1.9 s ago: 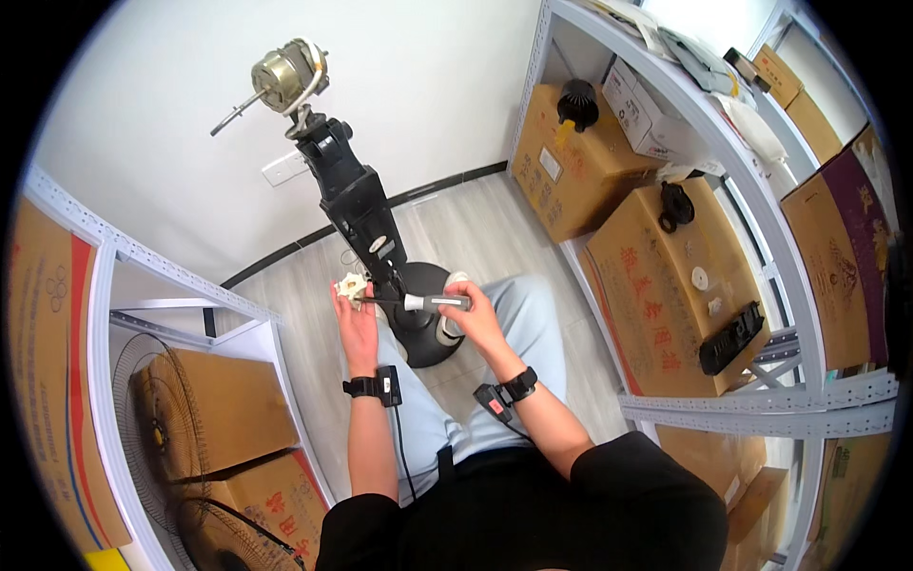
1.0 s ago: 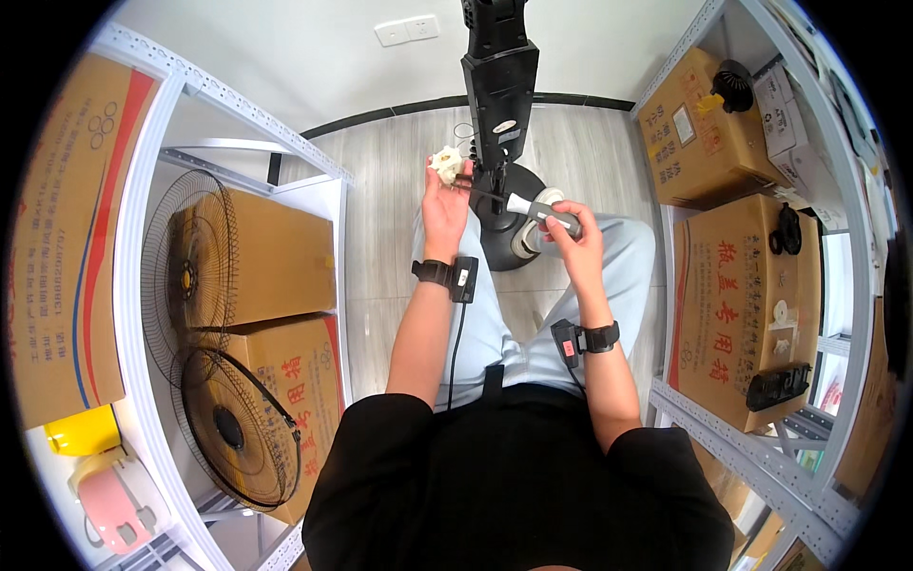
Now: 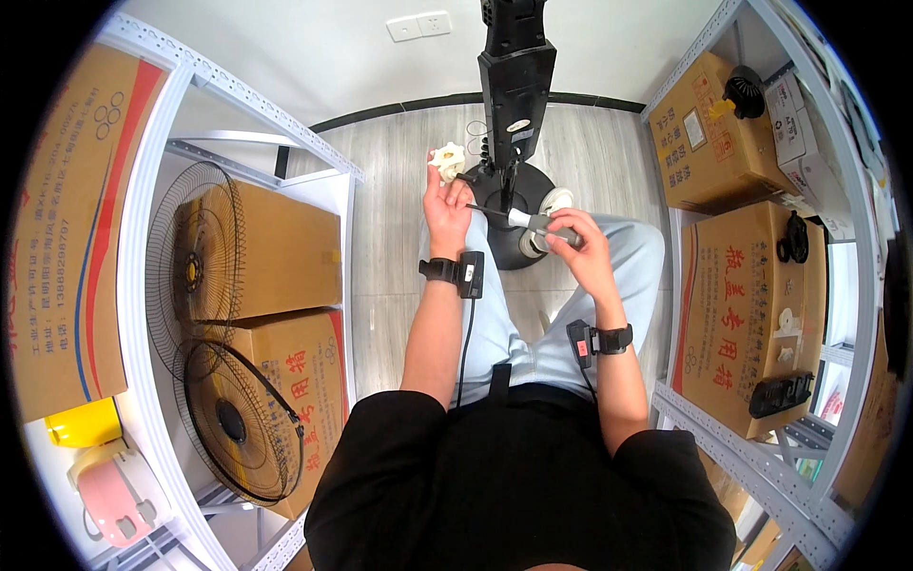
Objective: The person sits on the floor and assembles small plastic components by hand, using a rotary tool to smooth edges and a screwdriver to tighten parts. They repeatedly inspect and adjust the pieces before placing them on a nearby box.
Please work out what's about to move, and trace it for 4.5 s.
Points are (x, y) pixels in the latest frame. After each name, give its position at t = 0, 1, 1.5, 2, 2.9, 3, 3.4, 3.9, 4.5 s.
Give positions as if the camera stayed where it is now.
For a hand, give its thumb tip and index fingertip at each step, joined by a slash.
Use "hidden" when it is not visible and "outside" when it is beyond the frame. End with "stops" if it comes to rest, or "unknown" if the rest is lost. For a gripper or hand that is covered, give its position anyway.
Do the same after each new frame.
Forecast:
gray and white screwdriver: (535, 223) (536, 192) (535, 190) (528, 192) (540, 188) (541, 188) (549, 180) (555, 183) (562, 185)
cream plastic gearbox housing: (448, 160) (448, 165) (452, 165) (455, 165) (464, 170) stops
cream gearbox cover with black knob shaft: (458, 173) (457, 177) (461, 175) (465, 174) (474, 179) stops
left hand: (426, 168)/(436, 152) (423, 168)/(449, 153) (425, 169)/(451, 157) (427, 166)/(457, 158) (438, 161)/(467, 165) (439, 161)/(469, 165) stops
right hand: (552, 234)/(553, 224) (552, 206)/(555, 194) (552, 203)/(554, 193) (540, 215)/(541, 204) (546, 198)/(563, 183) (543, 198)/(558, 177) (555, 187)/(573, 169) (567, 187)/(585, 176) (580, 184)/(590, 177)

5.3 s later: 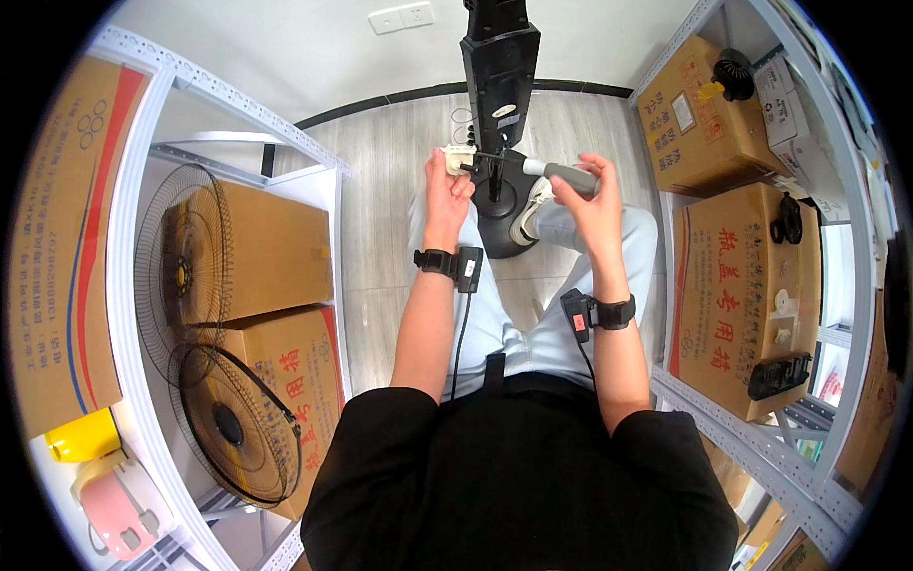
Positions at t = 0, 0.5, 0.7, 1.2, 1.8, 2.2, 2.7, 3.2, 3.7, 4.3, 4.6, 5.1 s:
gray and white screwdriver: (551, 171) (550, 171) (545, 171) (544, 174) (576, 174) (507, 161) (493, 153) (500, 153) (469, 196) (507, 170) (510, 171) (541, 175)
cream plastic gearbox housing: (456, 158) (459, 158) (451, 157) (451, 158) (449, 158) (454, 159) (459, 157) (459, 157) (443, 159) stops
cream gearbox cover with black knob shaft: (468, 166) (469, 165) (461, 164) (461, 165) (455, 167) (461, 170) (468, 169) (469, 168) (437, 171) (426, 179) (431, 176) (452, 164)
left hand: (431, 152)/(446, 155) (431, 151)/(455, 155) (427, 152)/(449, 156) (425, 153)/(448, 155) (418, 154)/(458, 153) (424, 154)/(462, 154) (433, 154)/(463, 154) (430, 155)/(465, 153) (415, 160)/(466, 156) (411, 162)/(451, 148) (409, 162)/(451, 148) (413, 158)/(458, 152)
right hand: (562, 170)/(578, 162) (561, 176)/(576, 169) (558, 173)/(575, 160) (557, 173)/(563, 174) (558, 177)/(580, 162) (486, 159)/(500, 158) (481, 159)/(491, 157) (479, 158)/(488, 160) (458, 203)/(466, 189) (483, 176)/(490, 173) (481, 174)/(495, 174) (533, 173)/(539, 162)

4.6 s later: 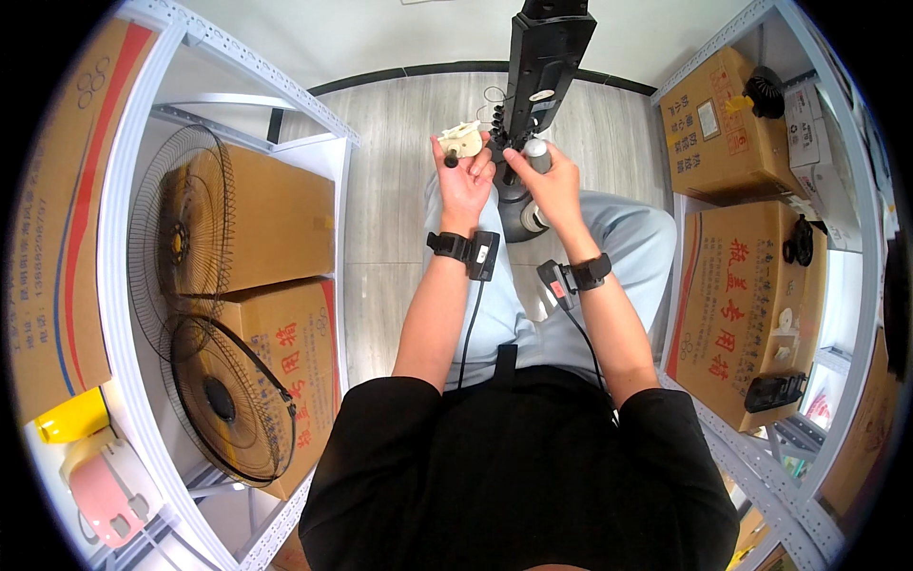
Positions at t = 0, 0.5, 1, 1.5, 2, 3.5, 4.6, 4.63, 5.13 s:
gray and white screwdriver: (538, 157) (575, 166) (558, 175) (550, 177) (552, 175) (554, 171) (554, 172) stops
cream gearbox cover with black knob shaft: (452, 153) (475, 143) stops
right hand: (508, 157)/(521, 158) (568, 163)/(574, 152) (559, 176)/(563, 161) (548, 182)/(555, 167) (554, 189)/(568, 168) (560, 177)/(585, 151) (557, 173)/(580, 159) (557, 176)/(579, 162) (561, 191)/(578, 175)

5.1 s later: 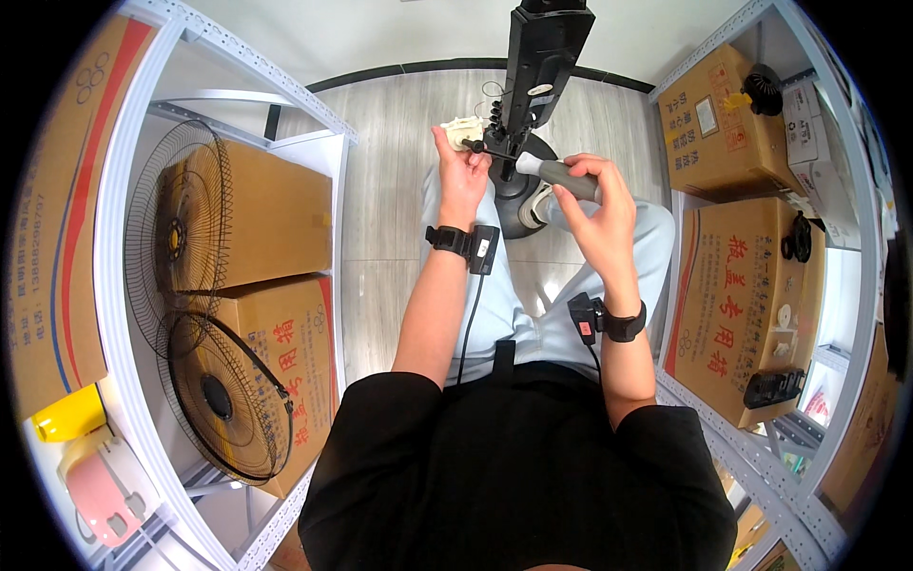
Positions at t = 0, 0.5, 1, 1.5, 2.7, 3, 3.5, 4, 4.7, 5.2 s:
gray and white screwdriver: (551, 171) (581, 177) (491, 163) (486, 160) (502, 152) (501, 157) (503, 170) (508, 158) (534, 156) (561, 180)
cream gearbox cover with black knob shaft: (472, 141) (468, 141) (465, 143) (471, 143) (486, 139) (480, 139) (472, 145) (484, 141) (490, 137) (516, 136)
right hand: (561, 186)/(578, 169) (559, 177)/(578, 159) (472, 163)/(482, 149) (475, 159)/(483, 146) (480, 150)/(495, 144) (480, 162)/(490, 155) (482, 173)/(491, 165) (484, 154)/(497, 136) (507, 147)/(515, 137) (551, 142)/(547, 137)

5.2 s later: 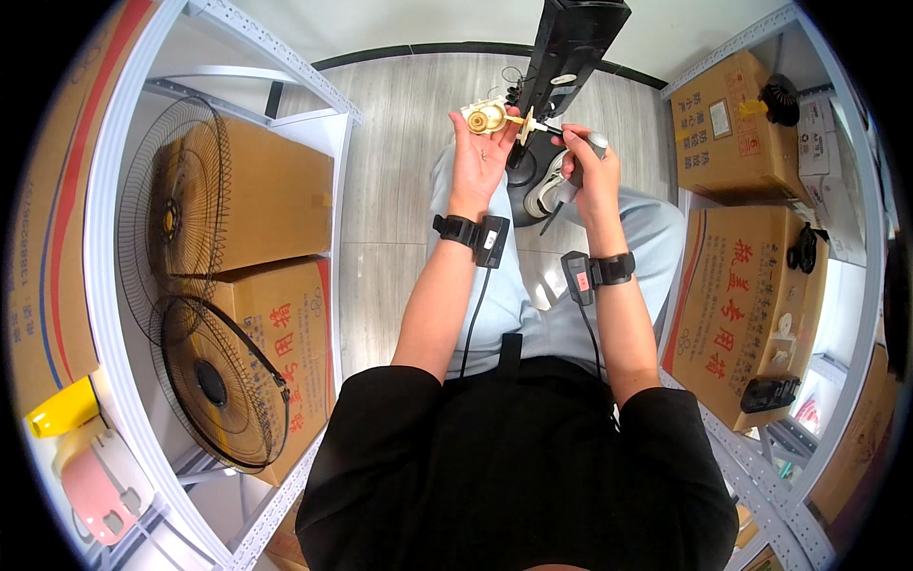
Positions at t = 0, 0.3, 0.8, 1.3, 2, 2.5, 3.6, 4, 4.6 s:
cream gearbox cover with black knob shaft: (532, 124) (536, 118) (545, 120) (534, 127) (556, 104) (531, 116) (540, 121) (545, 122) (548, 124)
right hand: (568, 133)/(563, 128) (574, 135)/(565, 128) (576, 139)/(565, 131) (569, 143)/(557, 134) (581, 129)/(581, 122) (554, 140)/(555, 134) (566, 139)/(562, 134) stops

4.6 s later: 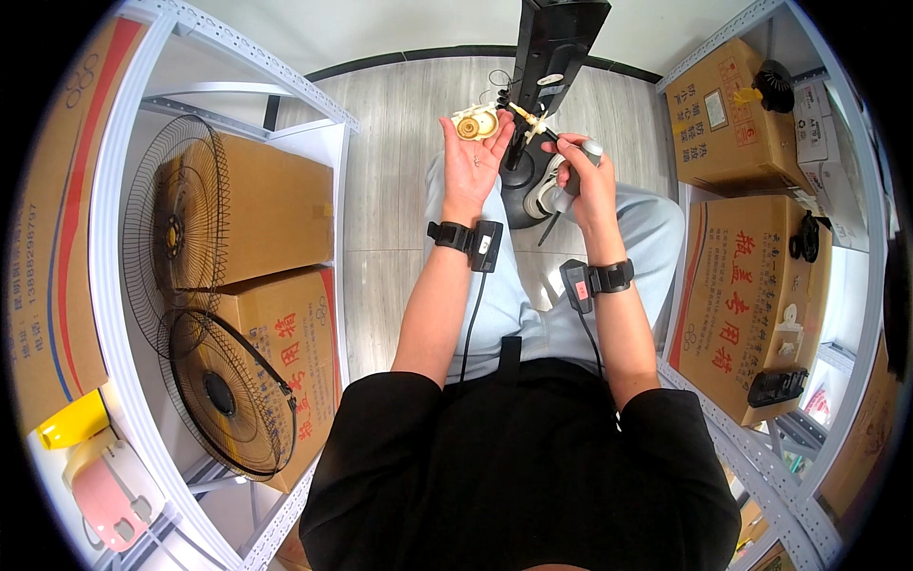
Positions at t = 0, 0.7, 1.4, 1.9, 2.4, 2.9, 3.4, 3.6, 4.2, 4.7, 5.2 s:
gray and white screwdriver: (572, 178) (579, 182) (586, 185) (664, 208) (746, 323) (772, 352) (791, 325) (788, 319) (788, 320) (784, 378) (778, 381)
cream plastic gearbox housing: (475, 123) (478, 123) (482, 123) (551, 114) (618, 138) (634, 160) (622, 152) (622, 152) (622, 152) (639, 164) (652, 173)
cream gearbox cover with black knob shaft: (536, 124) (545, 124) (554, 125) (675, 130) (789, 284) (815, 332) (820, 319) (818, 314) (811, 312) (808, 334) (808, 334)

